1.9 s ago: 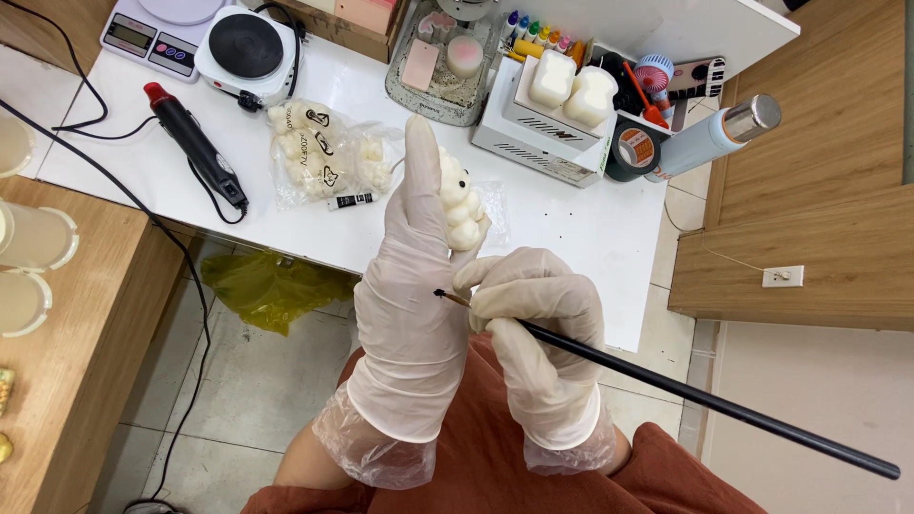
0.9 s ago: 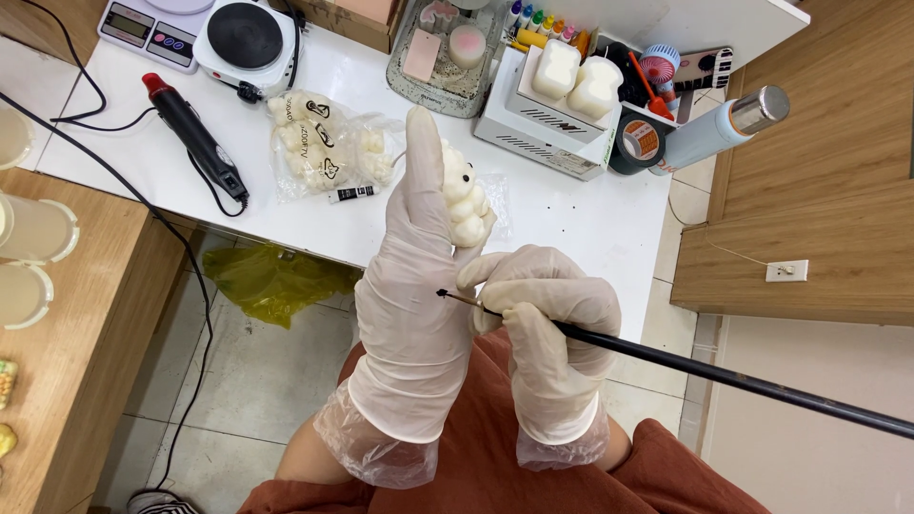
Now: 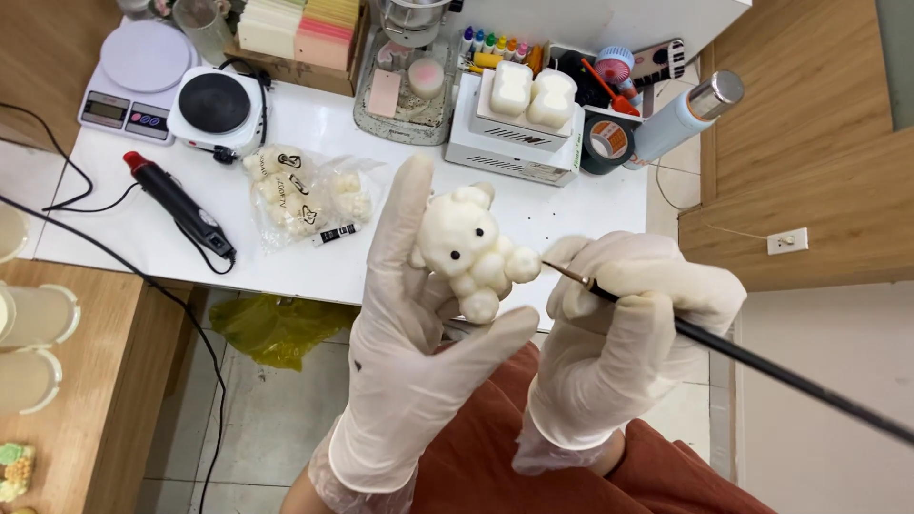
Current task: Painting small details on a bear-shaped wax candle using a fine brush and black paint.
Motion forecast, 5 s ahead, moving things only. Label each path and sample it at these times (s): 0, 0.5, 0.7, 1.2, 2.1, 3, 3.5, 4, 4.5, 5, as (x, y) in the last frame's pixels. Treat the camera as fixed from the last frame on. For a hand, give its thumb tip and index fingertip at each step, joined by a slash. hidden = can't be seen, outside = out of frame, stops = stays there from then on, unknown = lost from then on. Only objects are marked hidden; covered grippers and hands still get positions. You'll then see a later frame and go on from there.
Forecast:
white bear-shaped wax candle: (471, 253) (489, 277) (497, 280) (496, 282) stops
fine black paintbrush: (743, 356) (740, 409) (740, 408) (731, 412) (729, 407) (743, 397) (745, 402) (748, 402) stops
left hand: (529, 323)/(415, 169) (538, 348)/(424, 208) (544, 354)/(432, 216) (541, 354)/(437, 217) (544, 354)/(437, 213) (549, 353)/(442, 204) (548, 356)/(437, 218) (554, 356)/(450, 203) (552, 357)/(456, 206) (545, 352)/(445, 201)
right hand: (647, 275)/(632, 285) (631, 328)/(585, 301) (632, 336)/(582, 299) (611, 331)/(572, 301) (600, 316)/(572, 297) (626, 319)/(602, 298) (624, 323)/(587, 303) (628, 323)/(596, 307) (628, 322)/(608, 299) (622, 313)/(602, 305)

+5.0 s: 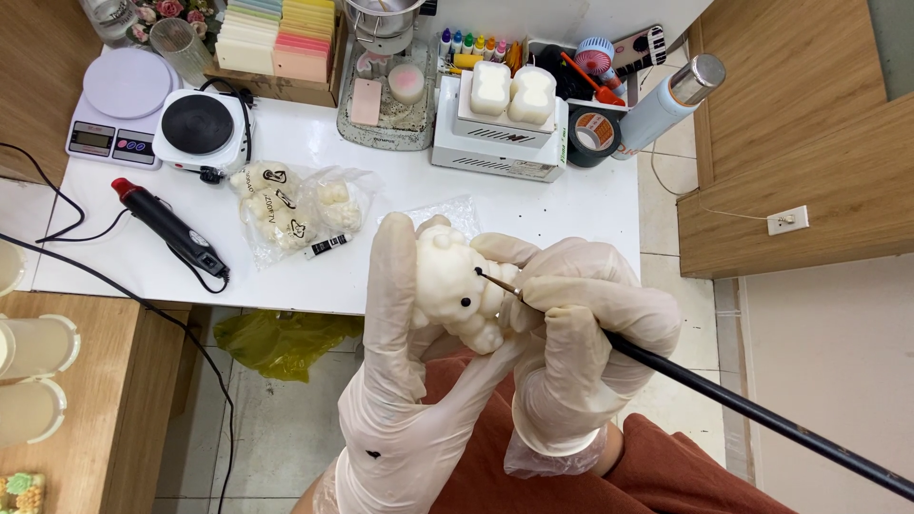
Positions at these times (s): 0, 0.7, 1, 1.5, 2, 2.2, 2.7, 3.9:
white bear-shaped wax candle: (458, 287) (464, 291) (464, 290) (464, 289) (469, 288) (470, 288) (469, 290) (393, 270)
fine black paintbrush: (703, 387) (716, 366) (707, 372) (697, 377) (704, 374) (702, 376) (708, 377) (637, 319)
left hand: (514, 351)/(384, 211) (518, 354)/(388, 242) (515, 353)/(382, 217) (516, 352)/(387, 238) (517, 354)/(394, 245) (523, 353)/(402, 218) (516, 356)/(398, 235) (442, 294)/(341, 199)
right hand: (572, 307)/(556, 300) (609, 321)/(574, 301) (584, 322)/(550, 315) (575, 328)/(554, 305) (584, 324)/(558, 302) (572, 314)/(545, 309) (580, 311)/(573, 302) (551, 265)/(557, 259)

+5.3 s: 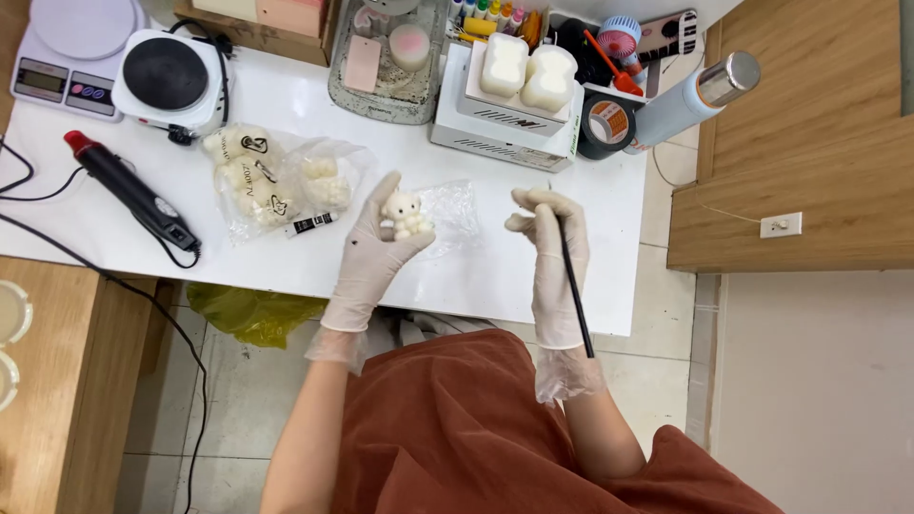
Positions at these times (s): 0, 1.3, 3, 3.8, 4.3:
fine black paintbrush: (571, 278) (590, 282) (504, 278) (525, 280) (496, 297)
small black paint tube: (310, 223) (310, 223) (310, 223) (310, 238) (432, 272)
left hand: (434, 239)/(398, 173) (426, 247)/(404, 194) outside/(187, 508) (313, 245)/(300, 242) (437, 285)/(427, 259)
right hand: (543, 209)/(533, 198) (569, 226)/(557, 217) (464, 227)/(457, 210) (495, 227)/(478, 219) (443, 245)/(450, 277)

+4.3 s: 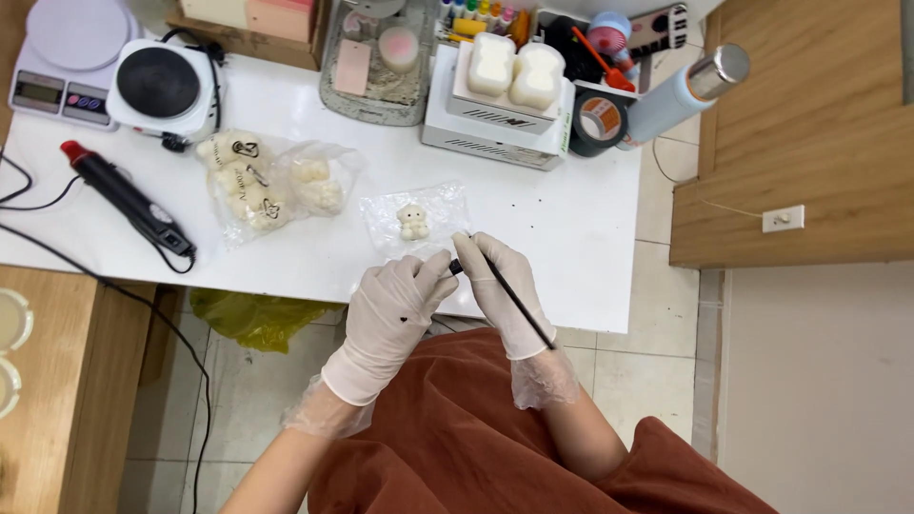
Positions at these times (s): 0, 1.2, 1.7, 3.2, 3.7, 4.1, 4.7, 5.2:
fine black paintbrush: (511, 293) (567, 326) (567, 329) (585, 284) (568, 284) (554, 317) (542, 328) (674, 346)
small black paint tube: (448, 268) (455, 325) (454, 332) (335, 251) (341, 268) stops
small white paint tube cap: hidden (488, 301) (485, 310) (551, 275) (518, 243) (499, 257) (491, 263) (475, 273)
left hand: (453, 281)/(443, 256) (448, 295)/(473, 363) (453, 300)/(466, 371) (347, 255)/(332, 244) (410, 245)/(410, 214) (486, 280)/(484, 232) (470, 267)/(487, 257) (491, 292)/(484, 251)
right hand: (457, 241)/(464, 273) (497, 325)/(492, 287) (484, 324)/(485, 305) (557, 278)/(554, 279) (520, 247)/(522, 239) (496, 266)/(512, 251) (478, 275)/(486, 242) (627, 281)/(573, 249)

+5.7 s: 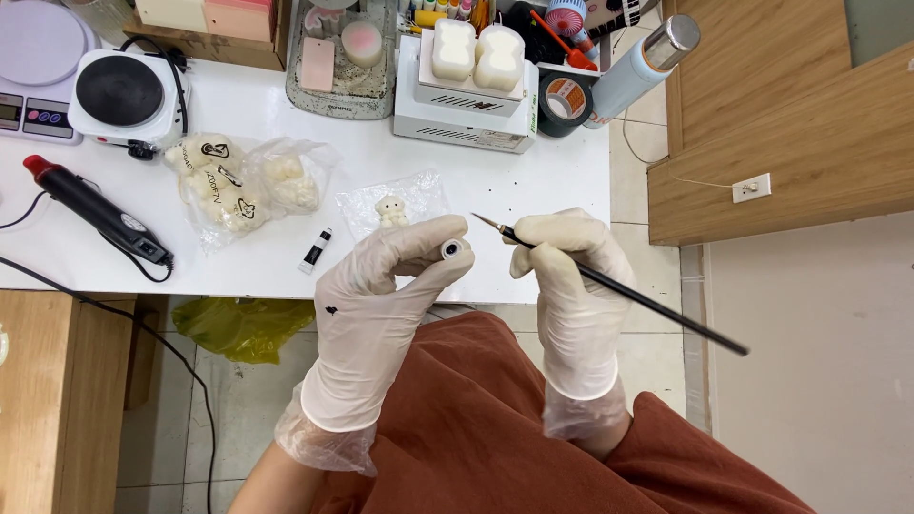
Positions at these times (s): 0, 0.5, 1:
fine black paintbrush: (611, 284) (671, 321) (672, 359)
small white paint tube cap: (451, 250) (465, 266) (472, 270)
left hand: (468, 266)/(455, 227) (475, 279)/(464, 235) (478, 281)/(473, 235)
right hand: (543, 247)/(533, 246) (577, 293)/(533, 278) (540, 292)/(515, 279)

